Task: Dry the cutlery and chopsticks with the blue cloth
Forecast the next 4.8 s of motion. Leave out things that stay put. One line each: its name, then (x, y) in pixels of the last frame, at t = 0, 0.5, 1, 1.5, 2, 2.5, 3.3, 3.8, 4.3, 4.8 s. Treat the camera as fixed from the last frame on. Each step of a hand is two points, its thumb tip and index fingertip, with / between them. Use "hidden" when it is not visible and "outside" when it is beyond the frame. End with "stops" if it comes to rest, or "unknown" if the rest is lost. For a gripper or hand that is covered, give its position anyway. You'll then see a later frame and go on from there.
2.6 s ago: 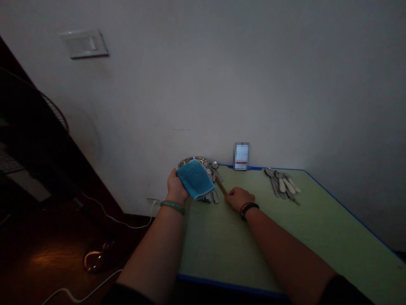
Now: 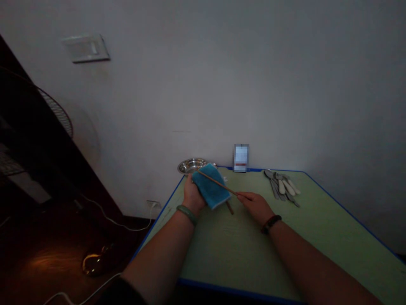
blue cloth: (211, 186) (205, 181) (201, 177) (211, 184) (214, 185) (209, 183) (200, 178) (200, 179) (207, 182) (213, 184)
wooden chopstick: (221, 185) (217, 184) (220, 186) (216, 183) (218, 184) (214, 182) (218, 183) (216, 183) (213, 183) (212, 181)
left hand: (195, 171)/(209, 168) (185, 168)/(205, 162) (181, 170)/(198, 163) (192, 170)/(212, 167) (194, 172)/(214, 168) unknown
right hand: (238, 195)/(233, 195) (241, 198)/(238, 199) (245, 195)/(242, 199) (242, 196)/(240, 201) (239, 196)/(239, 204) (240, 196)/(237, 201) (245, 196)/(239, 192) (244, 196)/(242, 197) (241, 198)/(237, 197) (236, 198)/(232, 197)

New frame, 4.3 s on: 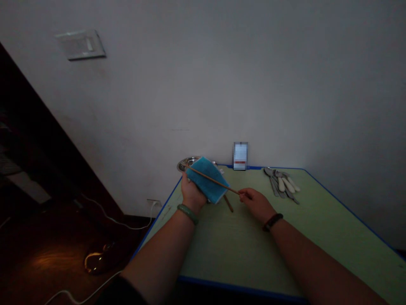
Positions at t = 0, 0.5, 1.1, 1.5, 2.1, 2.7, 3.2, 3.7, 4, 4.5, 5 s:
blue cloth: (207, 180) (213, 182) (215, 183) (214, 184) (214, 183) (211, 181) (209, 179) (207, 178) (205, 178) stops
wooden chopstick: (213, 180) (212, 179) (212, 177) (212, 178) (212, 178) (212, 180) (212, 180) (212, 181) (213, 180) (216, 181) (221, 180)
left hand: (185, 168)/(207, 161) (194, 169)/(213, 166) (195, 170)/(215, 167) (194, 170)/(214, 167) (193, 170)/(214, 167) (189, 167)/(210, 163) (186, 167)/(207, 161) (183, 167)/(204, 161) (181, 169)/(202, 161) (179, 170)/(199, 160) (177, 171)/(198, 160)
right hand: (241, 196)/(237, 195) (236, 196)/(233, 195) (234, 197)/(231, 195) (236, 195)/(229, 191) (234, 196)/(229, 193) (236, 195)/(230, 193) (238, 195)/(231, 192) (237, 196)/(231, 193) (239, 194)/(234, 193) (243, 191)/(239, 195) (250, 187)/(246, 193)

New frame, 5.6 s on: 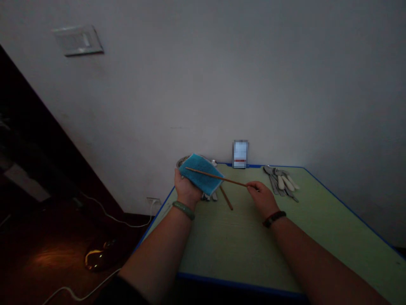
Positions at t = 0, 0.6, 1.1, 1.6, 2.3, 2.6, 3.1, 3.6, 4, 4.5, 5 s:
blue cloth: (201, 175) (207, 177) (213, 180) (214, 181) (208, 177) (204, 176) (200, 174) (198, 173) (199, 174) (206, 176) (212, 179)
wooden chopstick: (221, 178) (218, 179) (213, 176) (210, 176) (211, 177) (213, 178) (220, 177) (221, 176) (218, 177) (214, 178) (210, 178)
left hand: (177, 167)/(198, 158) (185, 165)/(207, 159) (192, 167)/(212, 163) (194, 167)/(214, 164) (185, 166)/(205, 159) (180, 166)/(200, 158) (175, 169)/(195, 157) (172, 169)/(195, 156) (175, 168)/(196, 156) (183, 165)/(206, 158) (189, 167)/(210, 162)
right hand: (248, 187)/(246, 187) (241, 190)/(237, 188) (236, 192)/(234, 192) (233, 195)/(229, 192) (235, 194)/(228, 191) (239, 193)/(233, 192) (251, 184)/(247, 185) (251, 184)/(248, 184) (247, 187)/(243, 185) (240, 190)/(233, 187) (235, 192)/(228, 189)

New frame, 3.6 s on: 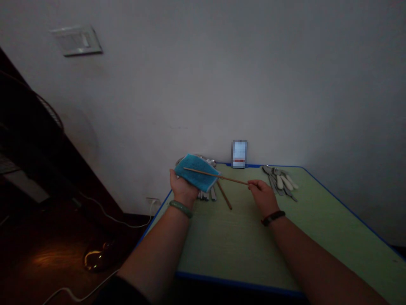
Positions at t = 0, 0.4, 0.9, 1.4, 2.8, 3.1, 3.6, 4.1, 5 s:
blue cloth: (197, 173) (198, 174) (205, 176) (210, 179) (202, 175) (198, 173) (196, 172) (199, 173) (212, 180)
wooden chopstick: (219, 176) (217, 177) (213, 178) (209, 178) (208, 179) (210, 181) (217, 176) (218, 177) (215, 178)
left hand: (171, 169)/(194, 156) (174, 168)/(195, 156) (182, 165)/(205, 158) (188, 167)/(209, 162) (176, 167)/(198, 158) (172, 168)/(193, 156) (170, 169)/(194, 156) (174, 168)/(195, 156) (190, 167)/(211, 163)
right hand: (250, 184)/(247, 184) (246, 187)/(242, 185) (239, 190)/(232, 187) (234, 192)/(227, 189) (235, 195)/(227, 192) (238, 192)/(229, 190) (249, 184)/(243, 183) (248, 183)/(245, 184) (236, 188)/(232, 188)

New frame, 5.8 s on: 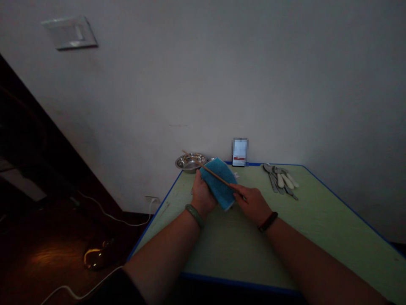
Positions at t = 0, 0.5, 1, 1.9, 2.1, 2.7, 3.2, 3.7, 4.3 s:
blue cloth: (219, 183) (216, 181) (209, 176) (200, 173) (200, 173) (203, 174) (207, 176) (213, 179) (216, 181)
wooden chopstick: (214, 175) (213, 176) (213, 181) (223, 177) (223, 177) (218, 179) (212, 179) stops
left hand: (200, 169)/(221, 165) (196, 167)/(217, 163) (184, 165)/(206, 158) (174, 168)/(197, 156) (175, 168)/(196, 156) (178, 166)/(198, 156) (182, 165)/(203, 157) (190, 165)/(212, 161) (195, 168)/(215, 163)
right hand: (235, 194)/(226, 185) (235, 194)/(227, 189) (236, 196)/(227, 192) (258, 183)/(249, 183) (258, 184)/(250, 182) (248, 189)/(240, 185) (240, 193)/(231, 188) (235, 196)/(226, 190) (233, 196)/(225, 190)

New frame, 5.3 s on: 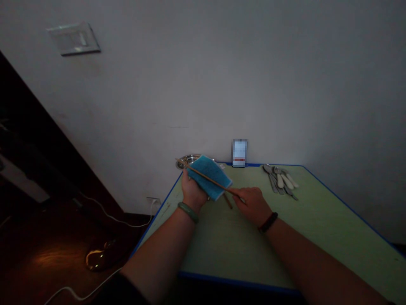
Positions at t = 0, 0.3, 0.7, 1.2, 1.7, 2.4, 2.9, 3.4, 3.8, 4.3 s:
blue cloth: (209, 177) (206, 176) (205, 176) (200, 174) (201, 174) (206, 177) (212, 179) (213, 180) (208, 178) (204, 176)
left hand: (186, 165)/(207, 159) (183, 165)/(204, 158) (182, 164)/(202, 157) (176, 167)/(195, 156) (178, 167)/(196, 157) (183, 165)/(204, 158) (190, 167)/(212, 161) (193, 167)/(212, 162) (186, 165)/(207, 159) (182, 164)/(201, 157)
right hand: (235, 196)/(226, 190) (236, 195)/(226, 190) (239, 193)/(229, 191) (248, 189)/(240, 190) (246, 191)/(237, 187) (238, 195)/(230, 192) (231, 197)/(225, 193) (231, 198)/(224, 194) (235, 197)/(226, 193) (240, 194)/(232, 192)

